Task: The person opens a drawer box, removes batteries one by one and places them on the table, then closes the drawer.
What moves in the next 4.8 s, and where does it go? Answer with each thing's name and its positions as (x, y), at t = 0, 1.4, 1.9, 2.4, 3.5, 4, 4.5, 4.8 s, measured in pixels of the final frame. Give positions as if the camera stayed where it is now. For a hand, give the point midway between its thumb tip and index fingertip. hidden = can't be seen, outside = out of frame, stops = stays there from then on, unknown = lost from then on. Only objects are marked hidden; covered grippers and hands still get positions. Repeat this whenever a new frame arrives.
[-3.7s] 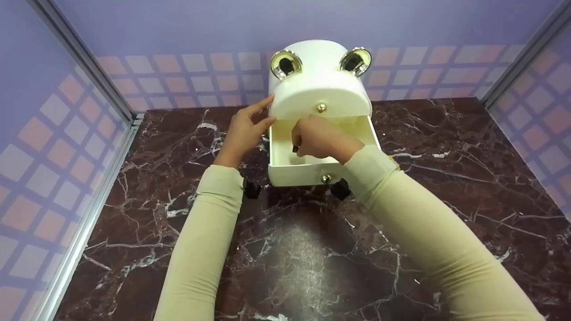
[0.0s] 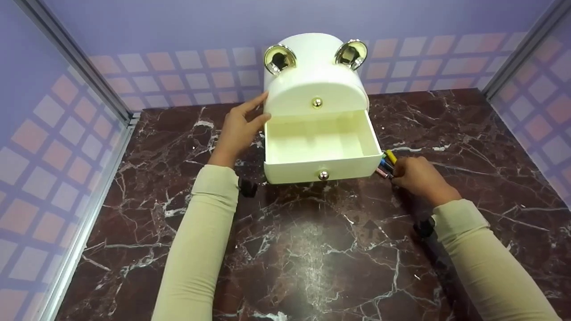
white rectangular drawer with gold knob: (322, 154) (322, 155) (321, 151) (318, 138) (316, 127) stops
right hand: (391, 176) (317, 178) (315, 169) (312, 147) (309, 126) (309, 126) (321, 137) (315, 141)

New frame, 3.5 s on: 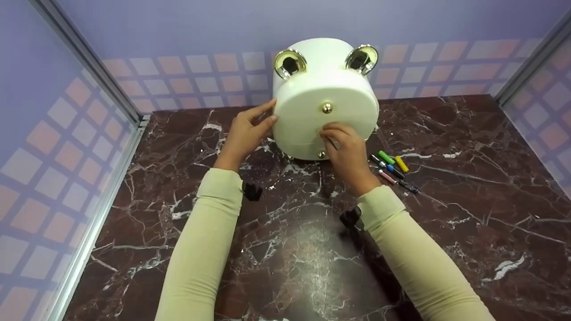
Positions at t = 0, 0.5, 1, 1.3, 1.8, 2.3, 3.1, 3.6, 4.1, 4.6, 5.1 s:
white curved drawer with gold knob: (322, 152) (322, 152) (322, 152) (322, 152) (321, 152) (320, 152) (324, 163) (324, 170) (325, 173) stops
right hand: (318, 131) (318, 131) (329, 142) (323, 146) (316, 148) (316, 149) (319, 169) (320, 180) (321, 188) (325, 192) (328, 189)

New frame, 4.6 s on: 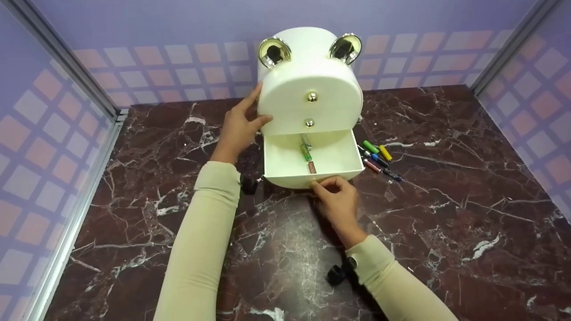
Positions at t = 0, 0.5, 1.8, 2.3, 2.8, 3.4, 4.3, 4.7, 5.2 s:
red battery: (311, 168) (311, 168) (311, 168) (311, 168) (307, 167) (316, 161) (329, 154) (342, 156) (360, 160)
right hand: (313, 182) (316, 179) (310, 146) (310, 157) (312, 165) (319, 161) (329, 154) (334, 151) (353, 155)

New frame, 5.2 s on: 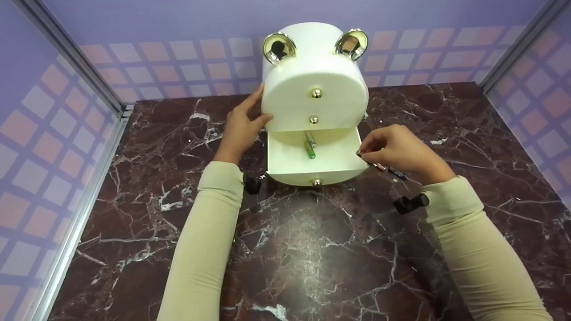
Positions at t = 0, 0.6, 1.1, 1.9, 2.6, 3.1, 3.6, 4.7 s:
red battery: (364, 158) (379, 165) (387, 174) (382, 179) (387, 177) stops
right hand: (358, 153) (372, 161) (379, 168) (375, 174) (379, 167) (375, 146) (353, 141) (317, 148)

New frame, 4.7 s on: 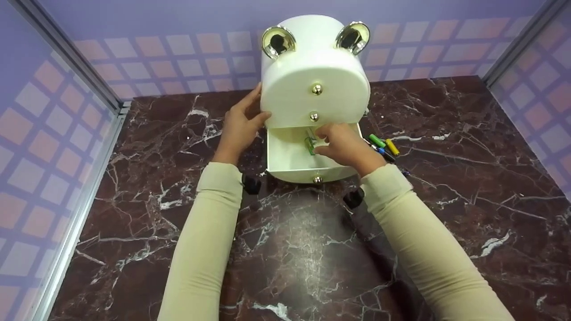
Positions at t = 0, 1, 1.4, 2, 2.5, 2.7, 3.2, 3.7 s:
green battery: (310, 146) (309, 142) (304, 146) (300, 143) (305, 149) (307, 149) (313, 143) (321, 139)
right hand: (318, 145) (310, 147) (306, 145) (302, 143) (306, 145) (309, 148) (317, 144) (323, 139)

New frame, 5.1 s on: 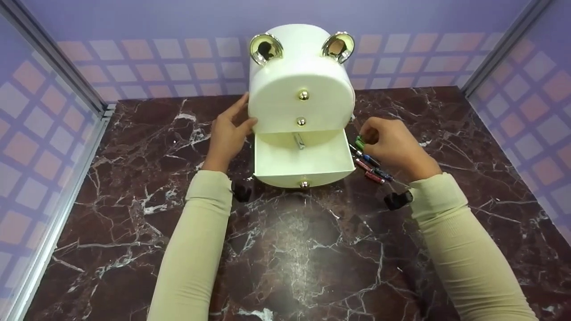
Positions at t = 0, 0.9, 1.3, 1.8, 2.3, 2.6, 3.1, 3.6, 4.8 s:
green battery: (361, 141) (384, 155) (386, 164) (389, 169) stops
right hand: (361, 140) (380, 154) (384, 162) (390, 167) (389, 165) (386, 157) (367, 146) (339, 142) (309, 145)

